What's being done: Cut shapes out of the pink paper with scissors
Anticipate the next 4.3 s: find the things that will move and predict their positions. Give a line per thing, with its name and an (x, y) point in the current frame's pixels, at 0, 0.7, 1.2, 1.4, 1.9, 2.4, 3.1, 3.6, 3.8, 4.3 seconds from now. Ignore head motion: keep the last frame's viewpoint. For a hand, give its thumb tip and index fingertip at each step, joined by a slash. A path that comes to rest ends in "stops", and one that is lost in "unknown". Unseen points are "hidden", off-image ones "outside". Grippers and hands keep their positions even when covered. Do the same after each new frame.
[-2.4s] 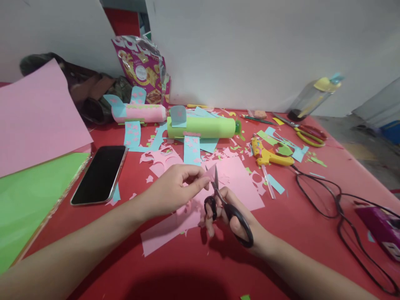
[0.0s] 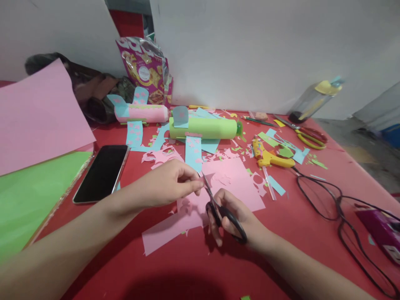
black-handled scissors: (218, 208) (218, 207) (220, 205) (220, 205) (222, 203) stops
small pink paper piece: (206, 180) (206, 182) (209, 181) (210, 181) (210, 183) (211, 182) (212, 181) (212, 183) stops
left hand: (205, 185)/(190, 200) (207, 187)/(200, 204) (211, 187)/(201, 201) (212, 187)/(204, 199) (212, 185)/(202, 200) (215, 185)/(205, 202) (216, 183)/(203, 199) (218, 185)/(211, 204) (219, 185)/(213, 204) (219, 188)/(216, 203)
right hand: (224, 220)/(224, 211) (226, 219)/(224, 212) (231, 217)/(223, 212) (230, 215)/(223, 212) (232, 213)/(220, 209) (232, 210)/(219, 208) (235, 210)/(220, 208) (233, 210)/(220, 206) (230, 210)/(220, 207) (229, 211)/(219, 209)

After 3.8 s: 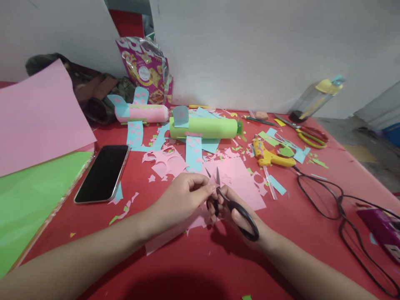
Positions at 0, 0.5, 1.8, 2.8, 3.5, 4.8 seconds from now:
black-handled scissors: (225, 203) (225, 205) (222, 203) (239, 187) stops
small pink paper piece: (213, 182) (213, 184) (212, 183) (221, 201) (222, 197) (223, 195)
left hand: (220, 184)/(214, 204) (220, 188)/(217, 203) (220, 184)/(214, 202) (225, 210)/(213, 226) (219, 196)/(211, 207) (219, 193)/(215, 207)
right hand: (231, 210)/(221, 206) (230, 211)/(220, 208) (217, 212)/(221, 211) (221, 199)/(235, 190) (223, 198)/(240, 190) (224, 195)/(241, 189)

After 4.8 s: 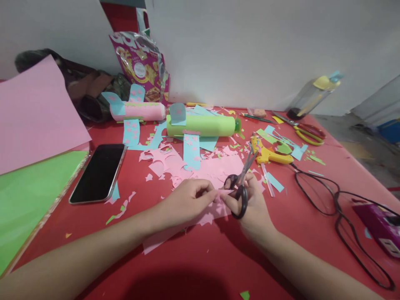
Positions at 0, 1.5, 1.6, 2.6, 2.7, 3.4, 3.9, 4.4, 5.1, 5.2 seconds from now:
black-handled scissors: (239, 184) (220, 202) (219, 202) (216, 205) stops
small pink paper piece: (221, 193) (205, 173) (205, 174) (202, 179) (202, 179) (202, 179) (201, 177) (200, 178) (202, 181) (202, 181)
left hand: (217, 191)/(213, 205) (207, 174)/(200, 185) (207, 175)/(200, 186) (204, 182)/(191, 191) (204, 181)/(191, 190) (202, 181)/(191, 189) (200, 182)/(187, 189) (203, 183)/(187, 189) (205, 183)/(192, 192) (206, 183)/(193, 192)
right hand: (222, 193)/(239, 186) (221, 222)/(217, 205) (223, 220)/(215, 206) (229, 224)/(219, 212) (230, 222)/(220, 212) (226, 216)/(221, 210) stops

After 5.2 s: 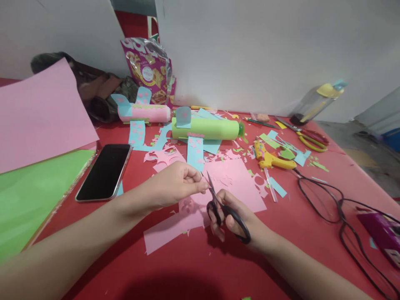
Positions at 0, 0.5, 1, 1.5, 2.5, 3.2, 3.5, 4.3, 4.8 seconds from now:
black-handled scissors: (220, 207) (222, 204) (223, 204) (222, 204) (233, 193) (235, 191) (236, 190) (225, 199) (222, 205)
small pink paper piece: (207, 183) (211, 182) (213, 183) (213, 183) (217, 204) (219, 198) (221, 198) (209, 176) (209, 178)
left hand: (210, 185)/(198, 194) (214, 183)/(205, 195) (221, 185)/(207, 195) (221, 185)/(206, 194) (219, 207)/(206, 216) (212, 193)/(212, 204) (217, 199)/(212, 209) (210, 174)/(203, 186) (210, 177)/(201, 190)
right hand: (229, 219)/(225, 211) (233, 213)/(221, 211) (230, 213)/(223, 209) (224, 213)/(224, 210) (217, 206)/(234, 196) (221, 203)/(235, 194) (221, 203)/(237, 193) (224, 211)/(227, 202) (230, 223)/(221, 211)

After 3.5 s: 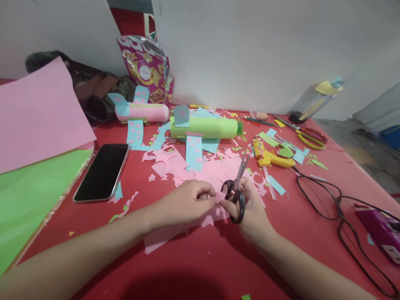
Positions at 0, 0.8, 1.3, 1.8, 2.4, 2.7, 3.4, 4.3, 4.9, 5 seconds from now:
black-handled scissors: (234, 188) (223, 197) (220, 204) stops
small pink paper piece: (219, 197) (208, 175) (208, 176) (208, 177) (208, 177) (208, 178) (207, 178) (211, 181) stops
left hand: (216, 198)/(211, 208) (209, 173)/(202, 185) (209, 176)/(200, 189) (209, 179)/(201, 192) (210, 178)/(201, 191) (210, 178)/(204, 191) (210, 179)/(205, 191) (212, 181)/(207, 196) (213, 180)/(212, 195) (214, 181)/(211, 198)
right hand: (219, 201)/(236, 192) (223, 210)/(226, 200) (229, 222)/(220, 209) (229, 221)/(219, 210) (229, 215)/(222, 211) (231, 216)/(224, 212) (229, 218)/(225, 211) (230, 216)/(224, 211) stops

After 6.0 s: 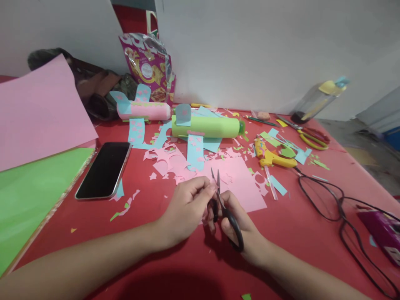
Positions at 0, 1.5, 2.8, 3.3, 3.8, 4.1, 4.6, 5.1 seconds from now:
black-handled scissors: (223, 207) (223, 209) (239, 187) stops
small pink paper piece: (215, 185) (217, 189) (222, 196) (222, 197) (223, 195) stops
left hand: (217, 184)/(211, 203) (218, 188)/(214, 208) (225, 199)/(223, 216) (220, 195)/(216, 208) (223, 195)/(216, 210) (222, 195)/(216, 209) (222, 197)/(215, 211) (225, 196)/(220, 210)
right hand: (225, 218)/(222, 213) (225, 221)/(218, 216) (223, 197)/(240, 191) (222, 198)/(240, 191) (223, 194)/(242, 190) stops

